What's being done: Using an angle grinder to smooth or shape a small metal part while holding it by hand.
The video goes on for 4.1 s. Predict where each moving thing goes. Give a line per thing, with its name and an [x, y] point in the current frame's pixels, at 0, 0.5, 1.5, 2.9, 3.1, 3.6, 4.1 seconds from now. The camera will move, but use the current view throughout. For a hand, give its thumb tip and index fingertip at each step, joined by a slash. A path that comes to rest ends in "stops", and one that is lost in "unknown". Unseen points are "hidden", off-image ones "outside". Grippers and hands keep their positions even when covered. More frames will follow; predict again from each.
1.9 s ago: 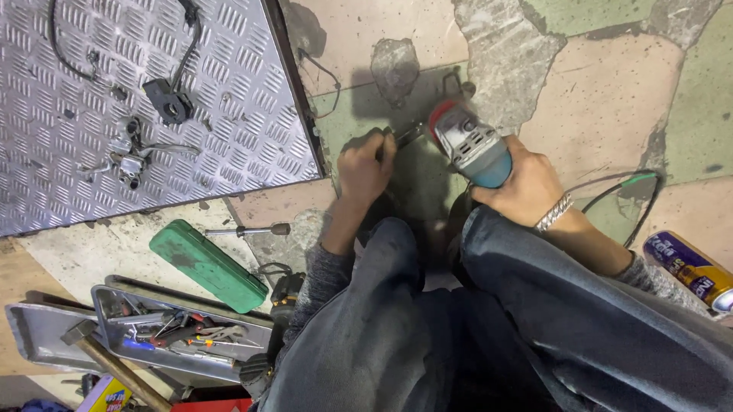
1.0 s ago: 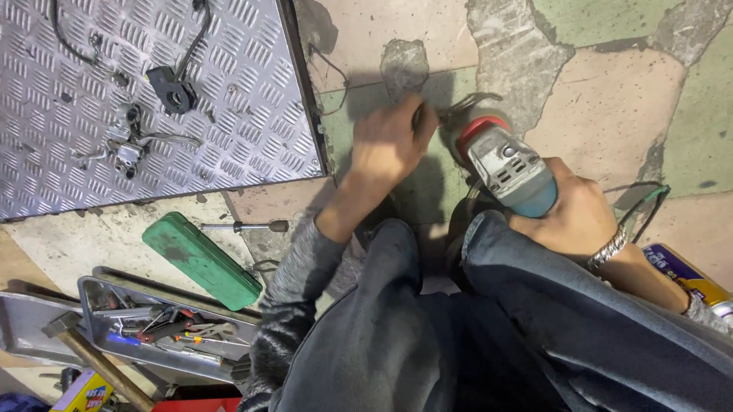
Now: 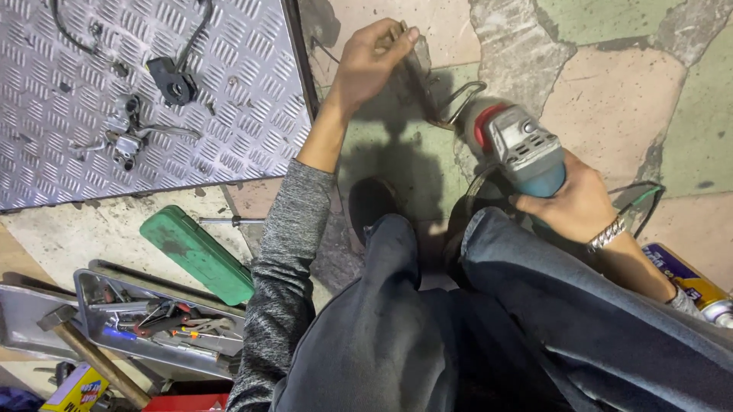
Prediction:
teal angle grinder with red wire brush: [529, 158] [511, 160] [513, 139] [507, 133] [514, 128] [505, 139] [504, 133]
metal kickstand rod with wire loop: [418, 82] [423, 85] [388, 75] [384, 87] stops
left hand: [415, 39]/[408, 52] [419, 51]/[413, 46] [324, 66]/[333, 79] [330, 68]/[335, 82] stops
right hand: [523, 205]/[537, 158] [507, 200]/[520, 159] [484, 170]/[509, 137] [482, 161]/[499, 129] [491, 158]/[509, 132] [482, 167]/[496, 143] [483, 156]/[498, 134]

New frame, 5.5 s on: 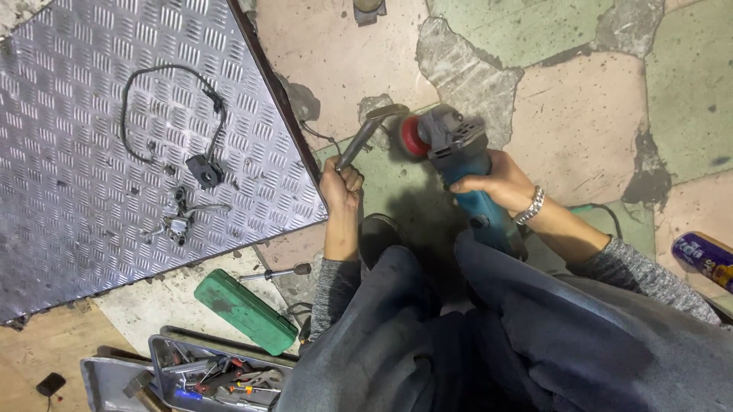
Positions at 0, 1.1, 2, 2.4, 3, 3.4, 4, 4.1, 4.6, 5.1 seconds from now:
teal angle grinder with red wire brush: [465, 166] [472, 165] [458, 167] [457, 164] [486, 164] [480, 166] [471, 163] [471, 160] [479, 167] [481, 167]
metal kickstand rod with wire loop: [361, 138] [363, 131] [368, 138] [368, 136] [350, 130] [370, 140] stops
left hand: [338, 155]/[337, 169] [351, 156]/[353, 150] [359, 166]/[358, 155] [361, 167]/[359, 157] [343, 164]/[345, 154] [347, 159]/[361, 164] [357, 164]/[367, 167] [358, 164]/[368, 166] [362, 166]/[369, 159] [355, 162]/[369, 159]
right hand: [444, 190]/[451, 173] [460, 178]/[464, 168] [454, 177]/[457, 170] [447, 178]/[451, 170] [471, 182]/[479, 171] [459, 188]/[470, 166] [452, 188]/[464, 164] [450, 184]/[463, 161] [462, 190]/[474, 165] [465, 196]/[476, 169]

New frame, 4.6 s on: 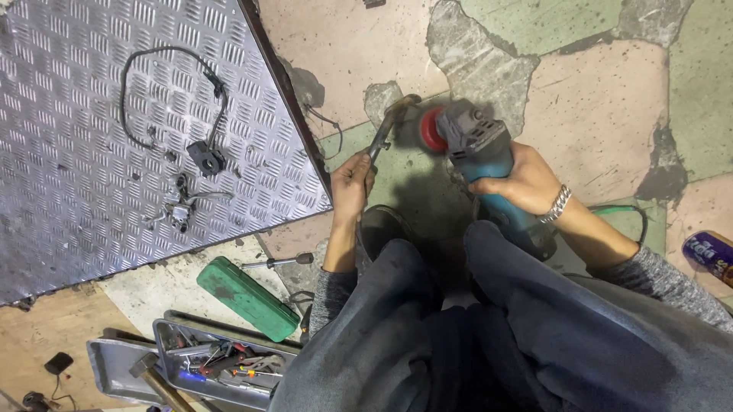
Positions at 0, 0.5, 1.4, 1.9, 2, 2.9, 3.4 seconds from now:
teal angle grinder with red wire brush: [484, 162] [487, 163] [454, 161] [469, 161] [497, 161] [483, 158] [477, 156]
metal kickstand rod with wire loop: [381, 135] [376, 133] [384, 137] [391, 136] [393, 139] [391, 145] [388, 149]
left hand: [365, 158]/[372, 152] [357, 154]/[372, 152] [365, 153]/[377, 169] [367, 155]/[378, 171] [370, 160]/[376, 173] [381, 167]/[373, 162] [372, 171]/[375, 169]
right hand: [467, 186]/[480, 161] [469, 193]/[482, 165] [438, 189]/[459, 154] [454, 188]/[469, 160] [487, 190]/[506, 161] [467, 188]/[483, 160] [459, 185]/[472, 161]

